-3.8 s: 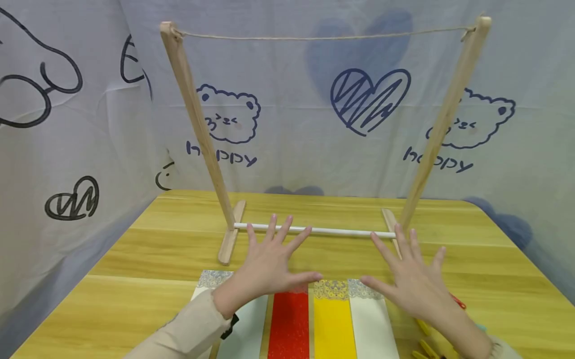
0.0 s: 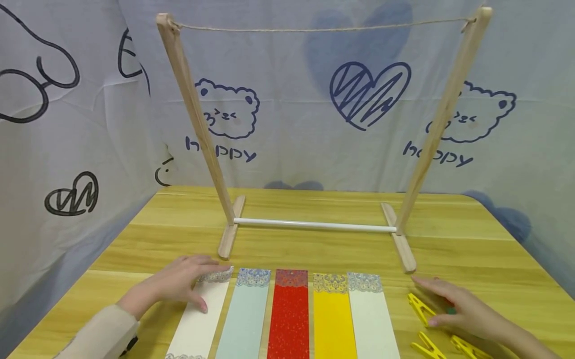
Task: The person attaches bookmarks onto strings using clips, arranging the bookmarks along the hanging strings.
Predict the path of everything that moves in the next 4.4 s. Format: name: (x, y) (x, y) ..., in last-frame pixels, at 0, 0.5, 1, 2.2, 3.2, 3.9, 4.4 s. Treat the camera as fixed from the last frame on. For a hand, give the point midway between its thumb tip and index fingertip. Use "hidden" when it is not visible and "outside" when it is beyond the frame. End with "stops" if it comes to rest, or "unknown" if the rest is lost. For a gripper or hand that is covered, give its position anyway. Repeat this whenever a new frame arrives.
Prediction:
cream bookmark with patterned ends: (199, 318) (199, 318) (199, 318) (200, 317) (200, 315) (201, 310) (202, 307)
yellow plastic clothespin: (421, 308) (421, 308) (421, 308) (421, 308) (423, 297) (423, 286) (420, 279)
left hand: (222, 282) (219, 285) (218, 285) (220, 281) (220, 275) (219, 259) (217, 252)
right hand: (411, 292) (412, 297) (408, 294) (408, 299) (409, 291) (408, 284) (405, 273)

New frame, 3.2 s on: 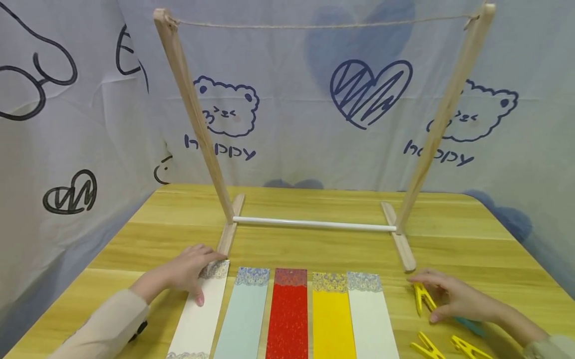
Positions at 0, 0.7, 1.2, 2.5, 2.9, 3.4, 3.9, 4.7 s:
cream bookmark with patterned ends: (199, 314) (200, 310) (201, 306) (210, 266) (221, 257) (241, 233) (248, 209) (247, 185)
yellow plastic clothespin: (423, 298) (423, 287) (419, 279) (398, 248) (388, 240) (379, 227) (366, 216) (346, 196)
left hand: (219, 274) (218, 258) (217, 251) (207, 216) (212, 207) (226, 189) (228, 172) (226, 152)
right hand: (409, 291) (408, 284) (405, 272) (388, 244) (378, 237) (370, 224) (358, 214) (336, 194)

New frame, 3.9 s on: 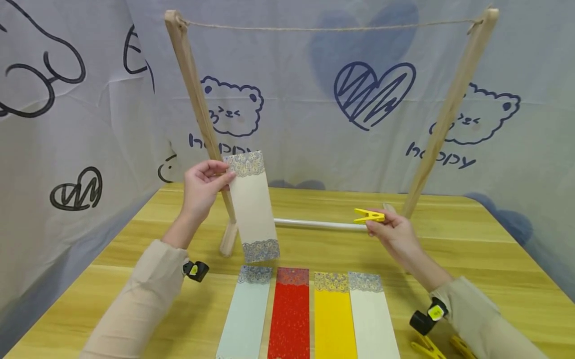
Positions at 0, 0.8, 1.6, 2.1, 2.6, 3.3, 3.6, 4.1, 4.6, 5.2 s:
cream bookmark with patterned ends: (252, 207) (252, 184) (251, 178) (249, 178) (249, 175) (243, 159) (244, 153) (246, 143) (247, 137) (253, 125)
yellow plastic clothespin: (369, 216) (349, 196) (330, 180) (323, 176) (313, 164) (305, 134) (305, 107) (298, 81) (292, 51) (277, 22)
left hand: (233, 171) (232, 151) (230, 146) (227, 144) (227, 142) (221, 125) (222, 118) (223, 109) (223, 99) (229, 84)
right hand: (361, 214) (340, 194) (323, 180) (315, 175) (313, 165) (306, 135) (305, 111) (299, 88) (297, 60) (283, 25)

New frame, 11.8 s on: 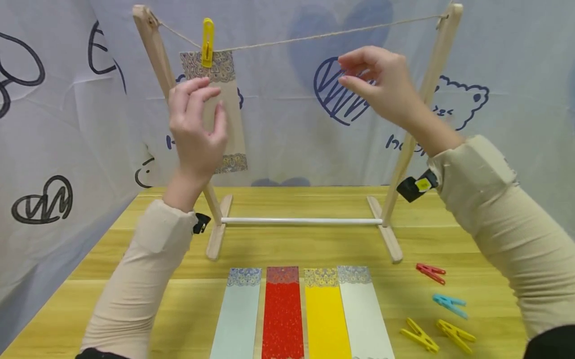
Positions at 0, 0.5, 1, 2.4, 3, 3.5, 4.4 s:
yellow plastic clothespin: (420, 335) (420, 335) (420, 335) (420, 335) (416, 331) (419, 330) (418, 308)
left hand: (221, 99) (254, 166) (258, 205) (256, 272) (252, 273) stops
right hand: (336, 78) (372, 131) (395, 182) (395, 299) (407, 320) (404, 318) (407, 301)

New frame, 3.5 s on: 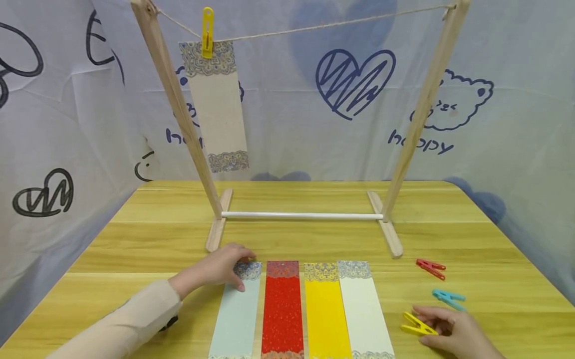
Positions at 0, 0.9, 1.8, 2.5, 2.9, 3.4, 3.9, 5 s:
light blue bookmark with patterned ends: (236, 310) (237, 309) (244, 298) (245, 269) (254, 247) (261, 214) (266, 198) (271, 170)
yellow plastic clothespin: (420, 325) (419, 304) (415, 294) (408, 267) (401, 247) (398, 217) (387, 207) (370, 188)
left hand: (251, 268) (252, 270) (251, 246) (248, 214) (248, 197) (249, 169) (254, 155) (255, 128)
right hand: (404, 314) (407, 297) (404, 288) (398, 263) (391, 241) (386, 216) (380, 210) (361, 185)

